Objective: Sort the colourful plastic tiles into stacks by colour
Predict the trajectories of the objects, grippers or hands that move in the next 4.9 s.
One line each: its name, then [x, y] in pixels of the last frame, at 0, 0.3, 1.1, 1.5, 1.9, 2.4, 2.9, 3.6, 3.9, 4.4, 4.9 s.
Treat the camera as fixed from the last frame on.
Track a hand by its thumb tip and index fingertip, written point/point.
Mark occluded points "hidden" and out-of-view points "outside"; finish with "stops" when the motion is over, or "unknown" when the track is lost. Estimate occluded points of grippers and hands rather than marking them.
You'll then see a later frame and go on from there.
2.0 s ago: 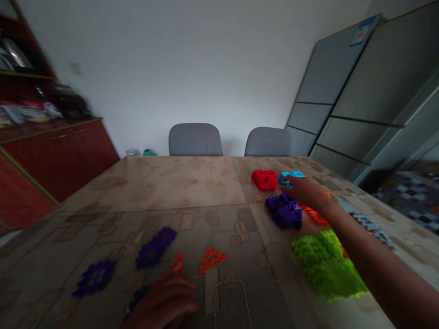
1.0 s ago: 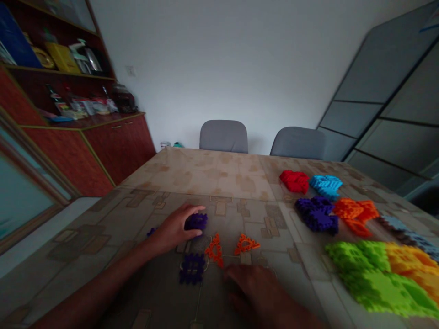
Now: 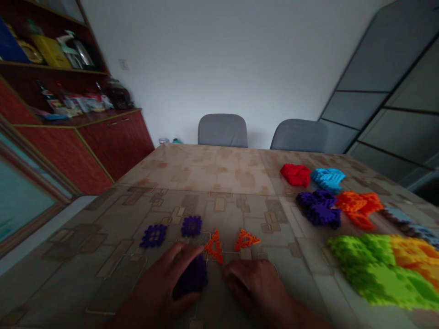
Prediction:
purple square tile: [192, 275] [189, 270] [202, 262] [212, 290] [210, 290] [211, 288] [212, 289] stops
purple square tile: [191, 226] [191, 226] [191, 226] [191, 226] [191, 226] [191, 226] [191, 226] [191, 226] [191, 226] [192, 234] [186, 261]
left hand: [189, 289]/[201, 250] [189, 284]/[192, 243] [203, 278]/[206, 233] [202, 318]/[227, 266] [208, 314]/[224, 268] [198, 308]/[220, 266] [188, 288]/[225, 278] [206, 314]/[226, 270] [198, 269]/[210, 242] [191, 242]/[199, 217] [179, 270]/[192, 241]
right hand: [234, 280]/[229, 288] [234, 283]/[230, 290] [238, 267]/[232, 277] [237, 263]/[228, 263] stops

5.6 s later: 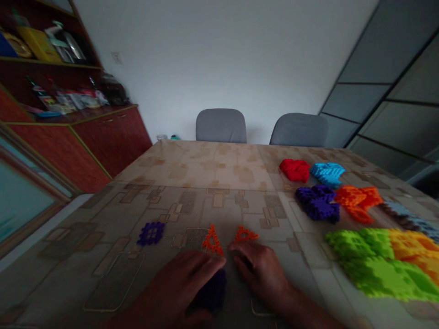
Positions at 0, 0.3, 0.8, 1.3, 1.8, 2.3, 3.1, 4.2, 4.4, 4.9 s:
purple square tile: [151, 233] [151, 233] [154, 229] [197, 272] [211, 286] [204, 287] [233, 287] [308, 184] [307, 184] [307, 188]
left hand: [200, 309]/[226, 265] [185, 270]/[201, 239] [157, 237]/[168, 212] [188, 291]/[209, 248] [197, 271]/[206, 237] [190, 256]/[203, 239] [192, 266]/[206, 254] [215, 248]/[230, 247] [239, 232]/[252, 227] [283, 200]/[283, 195]
right hand: [237, 257]/[226, 254] [237, 258]/[227, 256] [237, 258]/[226, 258] [237, 259]/[226, 257] [235, 262]/[225, 256] [202, 309]/[200, 249] [228, 285]/[233, 277] [309, 195]/[299, 185] [302, 189]/[300, 185] [312, 196]/[298, 184]

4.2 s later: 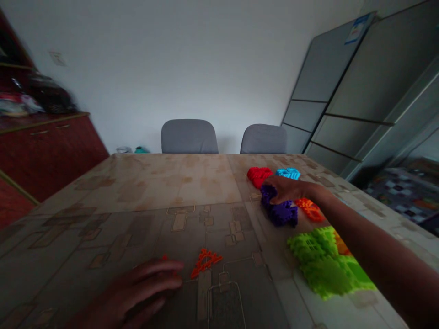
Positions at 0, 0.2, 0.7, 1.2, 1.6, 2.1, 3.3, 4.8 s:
left hand: [166, 289]/[185, 283] [197, 260]/[213, 250] [248, 211]/[248, 206] [271, 209]/[268, 199] [271, 212]/[268, 201] [271, 216]/[269, 205] [268, 201]/[265, 195] [270, 206]/[267, 198]
right hand: [272, 203]/[263, 194] [267, 197]/[264, 192] [275, 202]/[263, 192] [263, 194]/[262, 192] [264, 195]/[262, 194] unknown

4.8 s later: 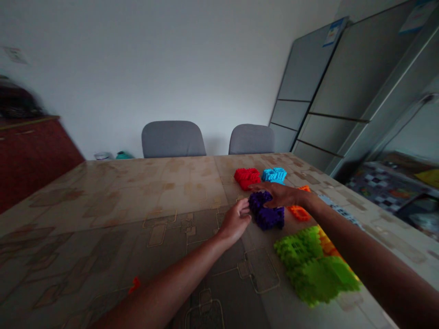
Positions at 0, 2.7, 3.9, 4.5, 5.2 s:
orange triangle tile: [134, 286] [134, 286] outside outside outside
orange triangle tile: [192, 279] [192, 279] [207, 317] [207, 312] outside
left hand: [256, 209]/[253, 201] [146, 263]/[155, 245] [151, 328]/[171, 316] [130, 304]/[151, 289] [111, 273]/[126, 262]

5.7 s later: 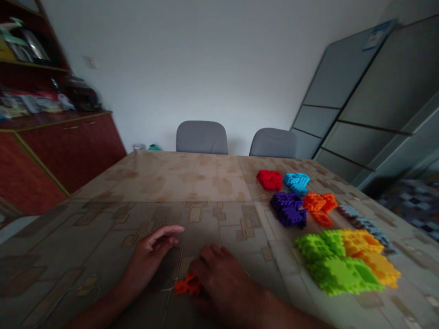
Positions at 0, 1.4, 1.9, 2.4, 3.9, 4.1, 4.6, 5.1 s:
orange triangle tile: [185, 287] [185, 287] [224, 289] [218, 278] [203, 290] [203, 290] [202, 284] [218, 273]
orange triangle tile: [192, 282] [221, 280] [240, 277] [248, 265] [205, 295] [205, 277] [202, 277] [217, 267]
left hand: [177, 236]/[182, 232] [177, 239]/[185, 236] [193, 293]/[230, 283] [218, 284]/[223, 263] [198, 250]/[204, 244] [194, 246]/[200, 241] stops
right hand: [191, 306]/[196, 278] [221, 303]/[224, 278] [239, 269]/[232, 274] [259, 265]/[255, 265] [210, 287]/[207, 285] [212, 270]/[204, 268] [198, 314]/[205, 265] [221, 293]/[214, 261]

